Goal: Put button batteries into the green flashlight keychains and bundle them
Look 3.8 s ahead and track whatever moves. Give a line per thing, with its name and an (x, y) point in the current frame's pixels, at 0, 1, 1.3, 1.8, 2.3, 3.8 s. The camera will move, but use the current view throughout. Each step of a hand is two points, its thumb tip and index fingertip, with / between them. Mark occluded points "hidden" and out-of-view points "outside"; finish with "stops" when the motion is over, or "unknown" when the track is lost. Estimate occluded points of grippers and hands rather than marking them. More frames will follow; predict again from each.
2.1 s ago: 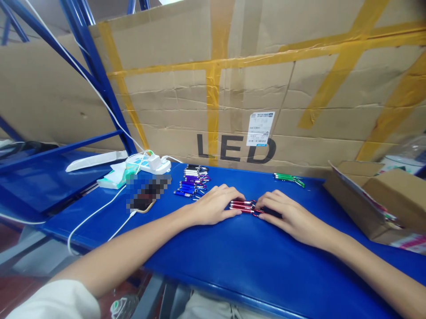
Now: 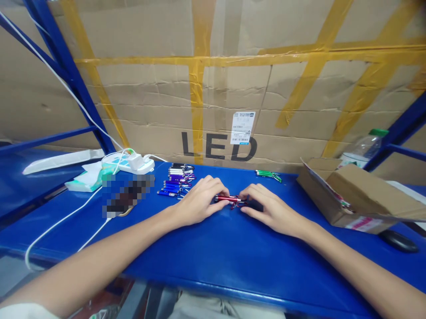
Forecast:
right hand: (243, 208)/(240, 204) (245, 200)/(237, 197) (246, 201)/(236, 196) (246, 203)/(240, 205) (248, 200)/(248, 212) (245, 205)/(238, 205)

